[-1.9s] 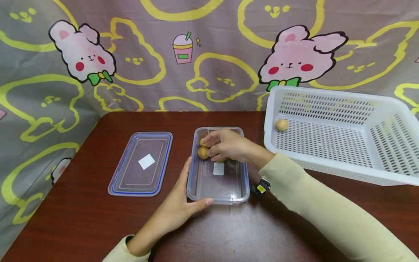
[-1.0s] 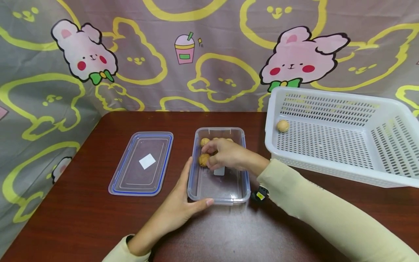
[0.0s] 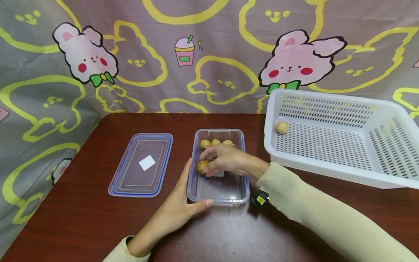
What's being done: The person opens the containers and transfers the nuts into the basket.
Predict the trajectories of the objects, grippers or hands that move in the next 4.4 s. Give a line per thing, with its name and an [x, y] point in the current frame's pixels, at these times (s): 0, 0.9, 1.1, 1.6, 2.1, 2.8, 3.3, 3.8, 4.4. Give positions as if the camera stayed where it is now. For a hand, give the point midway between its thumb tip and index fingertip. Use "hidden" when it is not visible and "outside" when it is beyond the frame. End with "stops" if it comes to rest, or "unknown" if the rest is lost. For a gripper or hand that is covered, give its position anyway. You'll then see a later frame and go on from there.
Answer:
dark brown walnut: [203, 167] [206, 156] [209, 149] [239, 121] [276, 98] [294, 102] [294, 112] [294, 120] [293, 124]
right hand: [202, 165] [202, 157] [206, 150] [235, 121] [275, 95] [294, 99] [292, 109] [291, 118] [292, 120]

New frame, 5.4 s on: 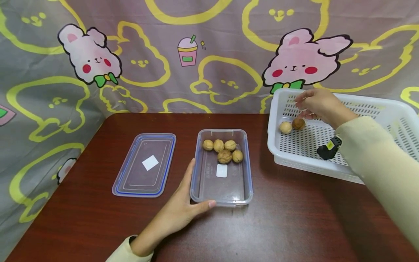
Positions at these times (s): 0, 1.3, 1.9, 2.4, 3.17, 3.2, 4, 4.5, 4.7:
brown wrinkled walnut: [225, 156] [225, 156] [224, 156] [222, 158] [213, 160] [212, 160] [206, 162] stops
right hand: [297, 103] [238, 126] [220, 145] [217, 149] [213, 151] [213, 152] [207, 162] [202, 166] [202, 163]

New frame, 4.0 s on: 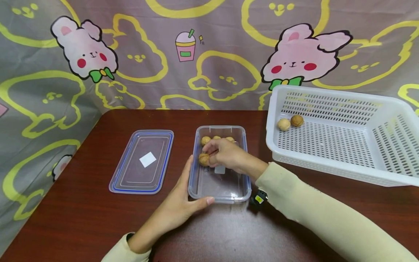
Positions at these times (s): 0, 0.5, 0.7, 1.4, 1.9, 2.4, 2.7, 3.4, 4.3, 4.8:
brown wrinkled walnut: [204, 159] [204, 161] [204, 159] [215, 142] [254, 123] [283, 114] [289, 119] [285, 132] [282, 139] [284, 139]
right hand: [206, 159] [200, 164] [200, 160] [212, 143] [249, 122] [279, 111] [286, 116] [282, 129] [282, 136] [286, 132]

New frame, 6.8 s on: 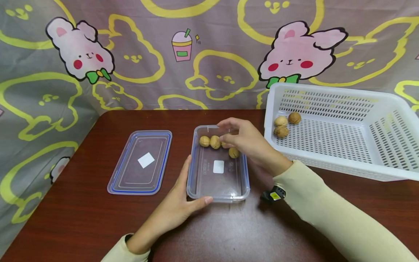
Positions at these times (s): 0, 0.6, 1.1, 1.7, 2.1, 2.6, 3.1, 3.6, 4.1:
light tan walnut: [215, 142] [215, 142] [214, 145] [209, 154] [209, 154] [211, 147] [232, 128] [276, 96] [301, 91]
right hand: [218, 133] [214, 137] [212, 142] [208, 154] [207, 153] [208, 147] [229, 128] [276, 95] [303, 90]

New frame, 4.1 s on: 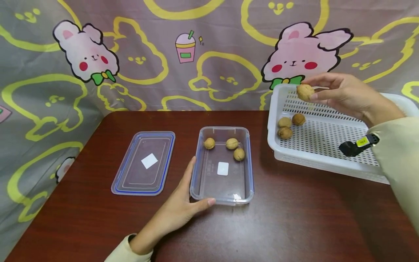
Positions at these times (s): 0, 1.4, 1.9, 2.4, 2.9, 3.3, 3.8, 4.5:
light tan walnut: [305, 92] [301, 130] [298, 133] stops
right hand: [307, 91] [299, 129] [297, 132] [299, 124] [299, 104] [296, 96] [273, 101] [233, 126]

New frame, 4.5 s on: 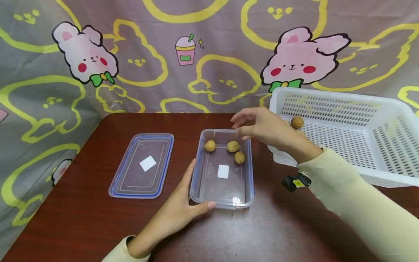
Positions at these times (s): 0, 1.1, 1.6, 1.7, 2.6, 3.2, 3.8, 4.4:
small golden walnut: [210, 146] [210, 146] [210, 147] [210, 148] [208, 149] [209, 148] [216, 145] [238, 126]
right hand: [232, 129] [214, 143] [209, 147] [209, 147] [206, 149] [207, 149] [214, 145] [236, 125]

